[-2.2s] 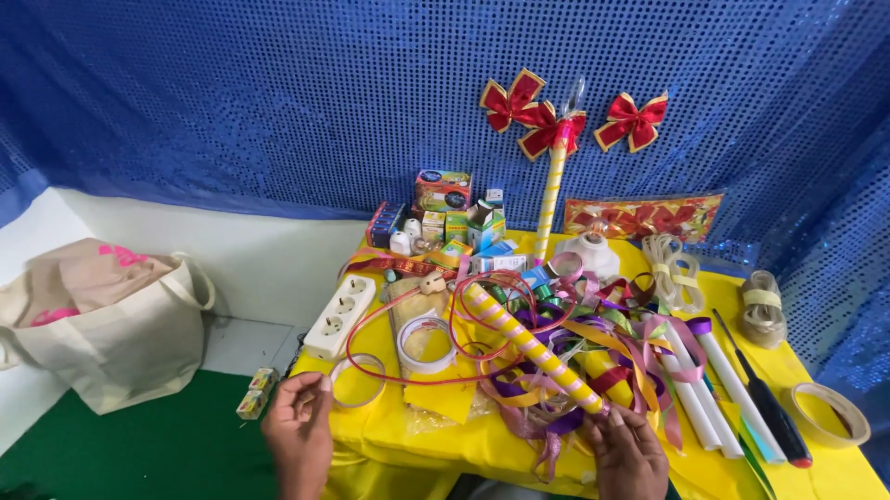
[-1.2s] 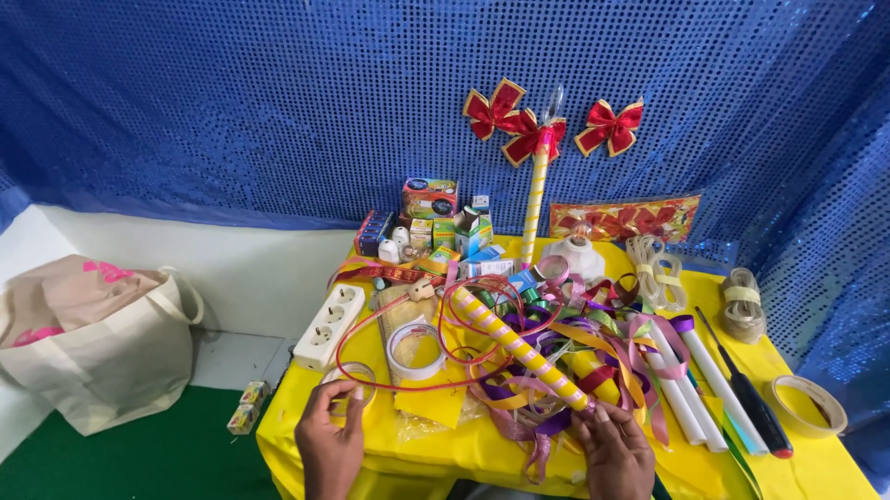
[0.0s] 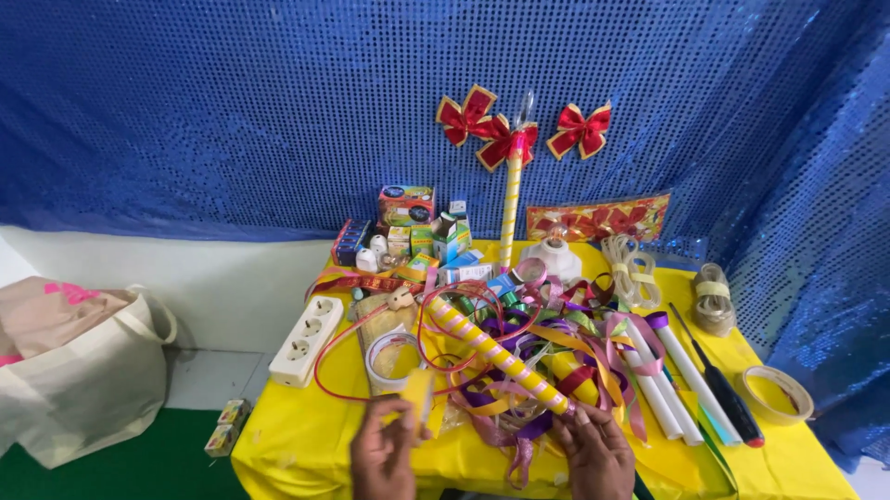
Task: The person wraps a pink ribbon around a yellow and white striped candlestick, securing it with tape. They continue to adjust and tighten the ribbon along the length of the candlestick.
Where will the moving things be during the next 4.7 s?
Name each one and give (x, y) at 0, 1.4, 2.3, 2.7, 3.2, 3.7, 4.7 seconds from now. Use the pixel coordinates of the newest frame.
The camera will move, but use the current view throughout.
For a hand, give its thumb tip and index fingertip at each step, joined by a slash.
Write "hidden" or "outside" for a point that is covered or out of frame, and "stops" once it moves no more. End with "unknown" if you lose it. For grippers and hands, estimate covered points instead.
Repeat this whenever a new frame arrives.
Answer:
yellow candlestick wrapped in pink ribbon: (501, 356) (442, 342) (476, 344) (470, 342) (494, 356) (503, 367) (495, 390)
yellow tape roll: (416, 399) (534, 355) (559, 399) (554, 390) (555, 394) stops
left hand: (409, 415)/(411, 411) (543, 387)/(528, 368) (514, 405)/(518, 396) (541, 414)/(539, 386) (565, 435)/(551, 396) (572, 441)/(556, 397) (574, 452)/(560, 410)
right hand: (581, 416)/(579, 408) (548, 394)/(550, 379) (583, 414)/(590, 395) (582, 408)/(578, 397) (573, 407)/(578, 408) (570, 414)/(572, 416) (576, 414)/(581, 415)

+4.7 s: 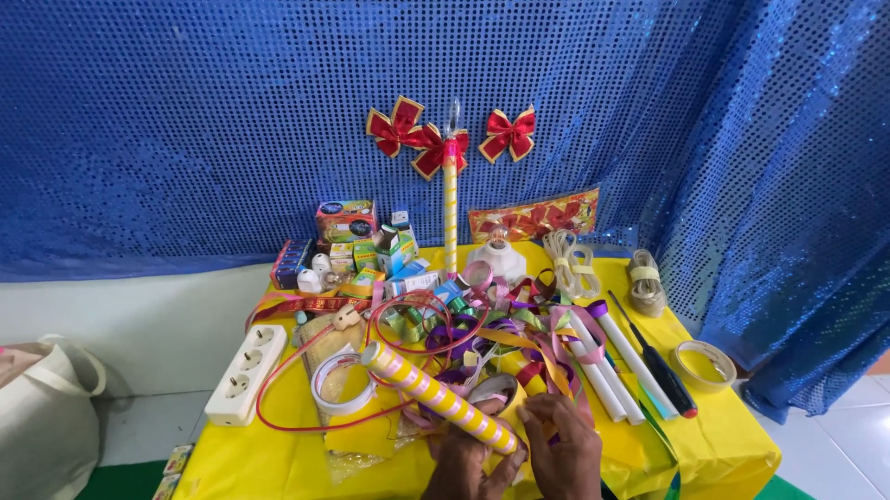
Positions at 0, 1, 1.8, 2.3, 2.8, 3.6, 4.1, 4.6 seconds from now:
yellow candlestick wrapped in pink ribbon: (441, 399) (431, 471) (436, 375) (389, 371) (393, 367) (385, 373) (321, 385) (294, 402)
yellow tape roll: (496, 400) (504, 387) (521, 409) (539, 392) (525, 399) stops
left hand: (520, 450)/(507, 409) (527, 445)/(518, 429) (511, 436)/(511, 422) (477, 405)/(488, 402) (484, 403)/(485, 395) (467, 404)/(477, 403) (425, 410)/(433, 417) (397, 417)/(408, 403)
right hand: (522, 411)/(527, 412) (546, 394)/(543, 394) (535, 418)/(548, 377) (557, 379)/(580, 347) (538, 388)/(552, 352) (505, 428)/(520, 389) (446, 494)/(443, 431) (426, 460)/(415, 434)

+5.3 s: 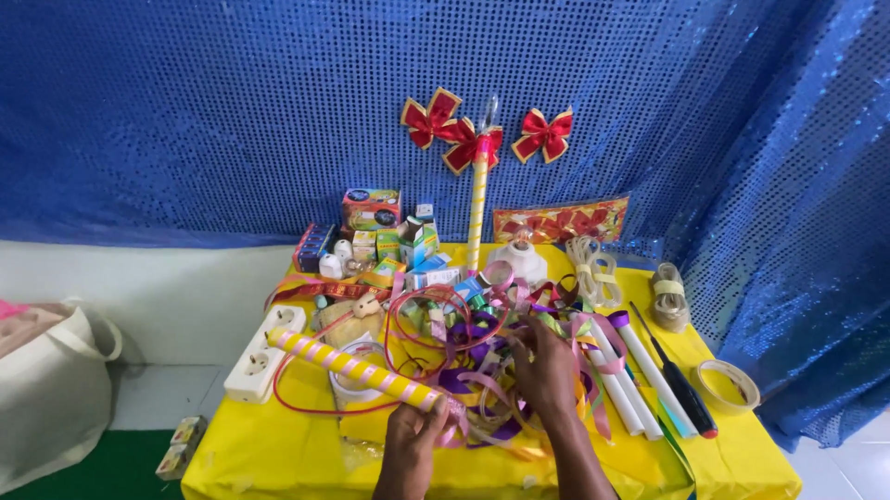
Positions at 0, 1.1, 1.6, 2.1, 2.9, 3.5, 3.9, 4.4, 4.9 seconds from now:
yellow candlestick wrapped in pink ribbon: (362, 371) (387, 378) (374, 399) (379, 396) (388, 389) (383, 389) stops
left hand: (446, 401)/(451, 407) (478, 419)/(482, 393) (478, 422)/(478, 406) (479, 423)/(484, 408) (480, 420)/(487, 409) (477, 424)/(476, 394) stops
right hand: (511, 338)/(522, 316) (487, 434)/(498, 408) (491, 433)/(501, 416) (490, 434)/(500, 422) (483, 443)/(499, 410) (484, 442)/(494, 414) (484, 439)/(495, 420) (487, 440)/(495, 431) (491, 440)/(497, 432)

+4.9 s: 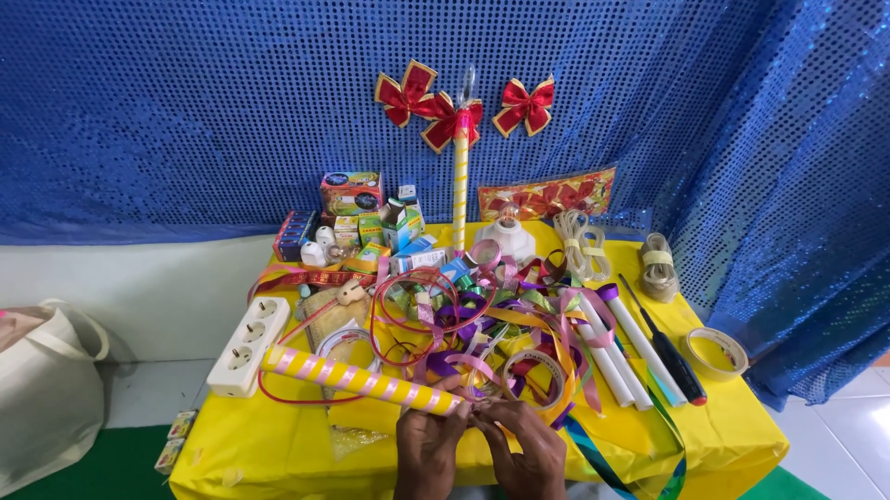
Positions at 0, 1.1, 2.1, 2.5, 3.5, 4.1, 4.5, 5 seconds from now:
left hand: (467, 405)/(465, 382) (464, 421)/(465, 393) (469, 435)/(460, 413) (467, 441)/(460, 404) (460, 424)/(450, 390) (466, 424)/(459, 384) stops
right hand: (477, 423)/(483, 414) (473, 425)/(482, 403) (473, 427)/(478, 418) (469, 431)/(474, 398) (479, 429)/(487, 443) (478, 427)/(479, 437) stops

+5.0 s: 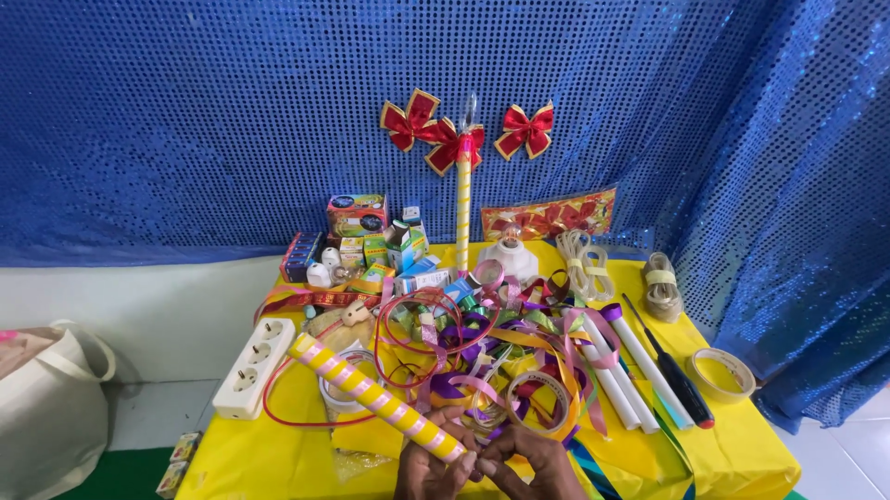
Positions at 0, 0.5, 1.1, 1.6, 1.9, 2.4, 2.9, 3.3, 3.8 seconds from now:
yellow candlestick wrapped in pink ribbon: (380, 399) (380, 400) (380, 405) (379, 415) (378, 422) (361, 433) (359, 420) (366, 414) (372, 415)
left hand: (472, 453)/(462, 411) (473, 449)/(466, 407) (475, 451)/(465, 413) (476, 461)/(467, 418) (480, 472)/(474, 419) (469, 455)/(458, 416) (466, 449)/(454, 417) (463, 443)/(454, 423) (454, 433)/(455, 410)
right hand: (478, 463)/(479, 463) (486, 453)/(489, 459) (480, 455)/(485, 451) (481, 459)/(484, 452) (483, 459)/(491, 430) (495, 432)/(492, 421) (468, 457)/(467, 440) (464, 469)/(468, 434) (464, 465)/(469, 430)

